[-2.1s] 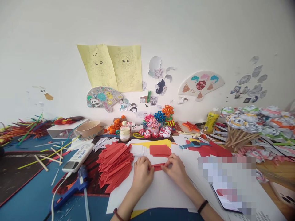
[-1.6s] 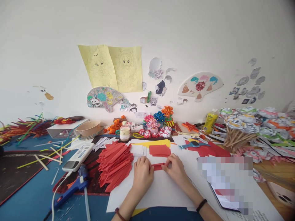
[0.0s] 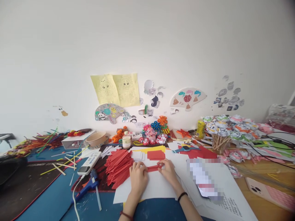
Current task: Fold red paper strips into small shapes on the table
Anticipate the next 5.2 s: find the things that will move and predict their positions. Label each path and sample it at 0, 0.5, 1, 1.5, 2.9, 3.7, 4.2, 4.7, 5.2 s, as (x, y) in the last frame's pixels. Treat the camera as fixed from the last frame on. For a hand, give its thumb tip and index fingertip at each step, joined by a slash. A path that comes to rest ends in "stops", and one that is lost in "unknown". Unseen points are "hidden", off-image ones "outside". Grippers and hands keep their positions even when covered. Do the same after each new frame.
narrow folded red paper strip: (153, 168) (154, 168) (154, 168) (153, 164) (153, 161) (154, 163) (153, 164) (155, 166) (155, 170)
left hand: (144, 169)/(148, 170) (150, 167)/(151, 167) (150, 169)/(150, 171) (147, 163)/(149, 166) (153, 162)/(153, 159) (150, 160)/(151, 161) (149, 161)/(150, 166) (150, 166)/(153, 166) (150, 168)/(152, 171)
right hand: (162, 168)/(158, 164) (160, 167)/(158, 167) (160, 166)/(158, 172) (158, 162)/(157, 166) (157, 160)/(156, 165) (156, 161)/(155, 164) (157, 162)/(156, 163) (157, 163)/(155, 162) (159, 166)/(158, 170)

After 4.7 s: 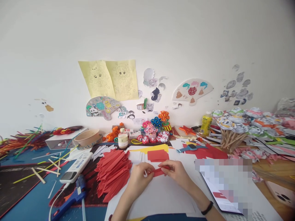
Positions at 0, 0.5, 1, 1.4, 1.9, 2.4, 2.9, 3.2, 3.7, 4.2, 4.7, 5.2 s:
narrow folded red paper strip: (159, 172) (158, 176) (158, 176) (158, 174) (158, 174) (159, 174) (159, 173) (158, 167) (148, 162) (110, 178) (152, 184) (152, 184)
left hand: (152, 173)/(156, 173) (152, 174)/(155, 178) (152, 180)/(151, 182) (152, 172)/(151, 176) (154, 173)/(155, 179) (156, 173)/(157, 177) (155, 173)/(157, 177) (149, 168)/(152, 171) (138, 166)/(139, 169) (105, 183)/(105, 180) (139, 193)/(144, 190) (143, 190)/(143, 191)
right hand: (161, 168)/(159, 167) (164, 171)/(162, 176) (166, 174)/(163, 180) (168, 171)/(166, 177) (167, 172)/(164, 176) (161, 173)/(160, 176) (161, 172)/(160, 175) (165, 164)/(165, 168) (166, 161)/(163, 159) (165, 162)/(161, 162) (159, 169)/(152, 174) (157, 174)/(154, 173)

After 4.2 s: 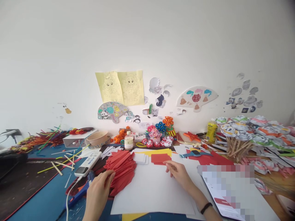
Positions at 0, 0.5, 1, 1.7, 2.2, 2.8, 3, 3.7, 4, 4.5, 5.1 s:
narrow folded red paper strip: (118, 173) (154, 180) (154, 181) (122, 176) (117, 176) hidden hidden hidden hidden hidden hidden
left hand: (114, 175)/(114, 174) (143, 186)/(147, 185) (146, 185)/(146, 187) (120, 180)/(120, 181) (110, 177)/(112, 177) (110, 178)/(112, 177) (110, 178)/(111, 178) (154, 163)/(155, 165) (161, 162)/(159, 162) (159, 161)/(158, 162) (154, 160)/(156, 163)
right hand: (167, 163)/(164, 163) (160, 167)/(154, 172) (159, 172)/(157, 172) (161, 169)/(156, 165) (160, 169)/(156, 167) (161, 170)/(156, 169) (160, 170)/(156, 169) (172, 160)/(169, 160) (175, 158)/(172, 156) (176, 158)/(172, 156) (177, 160)/(172, 159)

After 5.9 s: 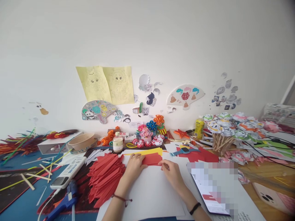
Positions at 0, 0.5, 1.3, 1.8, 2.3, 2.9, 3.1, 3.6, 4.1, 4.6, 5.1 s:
rectangular red paper piece: (153, 160) (152, 160) (152, 175) (151, 179) (149, 176) (148, 172) (148, 170) (153, 163) (150, 171) (150, 174) (150, 174)
left hand: (147, 165)/(146, 157) (144, 160)/(145, 161) (146, 177)/(147, 179) (141, 178)/(146, 184) (151, 187)/(158, 183) (148, 169)/(149, 164) (151, 169)/(152, 166) (157, 163)/(155, 162) (150, 162)/(150, 162) (151, 163)/(150, 166) (150, 163)/(150, 167)
right hand: (164, 165)/(159, 166) (163, 167)/(158, 167) (156, 173)/(155, 179) (157, 176)/(155, 182) (155, 172)/(155, 178) (149, 171)/(149, 175) (147, 172)/(148, 178) (152, 166)/(154, 158) (149, 171)/(148, 168) (148, 173)/(147, 175) (148, 173)/(148, 176)

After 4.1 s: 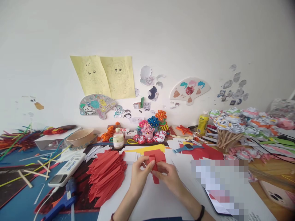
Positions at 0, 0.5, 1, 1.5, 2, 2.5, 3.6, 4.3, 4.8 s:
rectangular red paper piece: (154, 170) (154, 173) (154, 174) (154, 176) (154, 178) (153, 179) (153, 173) (154, 172) (155, 171)
left hand: (154, 160)/(154, 161) (155, 162)/(154, 165) (155, 162)/(154, 166) (154, 161)/(154, 166) (151, 161)/(151, 166) (152, 162)/(150, 168) unknown
right hand: (153, 171)/(151, 167) (153, 173)/(151, 175) (152, 173)/(152, 175) (154, 171)/(154, 175) (153, 174)/(154, 178) (153, 176)/(153, 180) (153, 176)/(154, 181) (154, 173)/(155, 178) (155, 173)/(156, 180)

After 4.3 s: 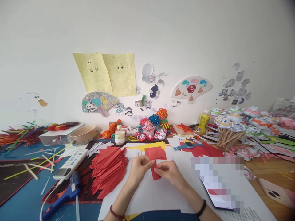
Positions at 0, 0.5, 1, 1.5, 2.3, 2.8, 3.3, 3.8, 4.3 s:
rectangular red paper piece: (154, 168) (155, 167) (153, 170) (155, 168) (157, 165) (159, 163) (160, 163) (163, 157) (161, 159)
left hand: (156, 161)/(152, 165) (154, 159)/(150, 167) (147, 154)/(147, 158) (150, 155)/(148, 164) (156, 161)/(152, 170) (158, 164)/(154, 172) (161, 166)/(157, 175) (165, 176)/(164, 184) (160, 165)/(159, 176)
right hand: (155, 168)/(155, 173) (155, 168)/(157, 174) (153, 174)/(156, 180) (155, 170)/(157, 177) (157, 167)/(161, 172) (159, 167)/(161, 172) (160, 164)/(163, 171) (163, 160)/(166, 167) (161, 161)/(161, 166)

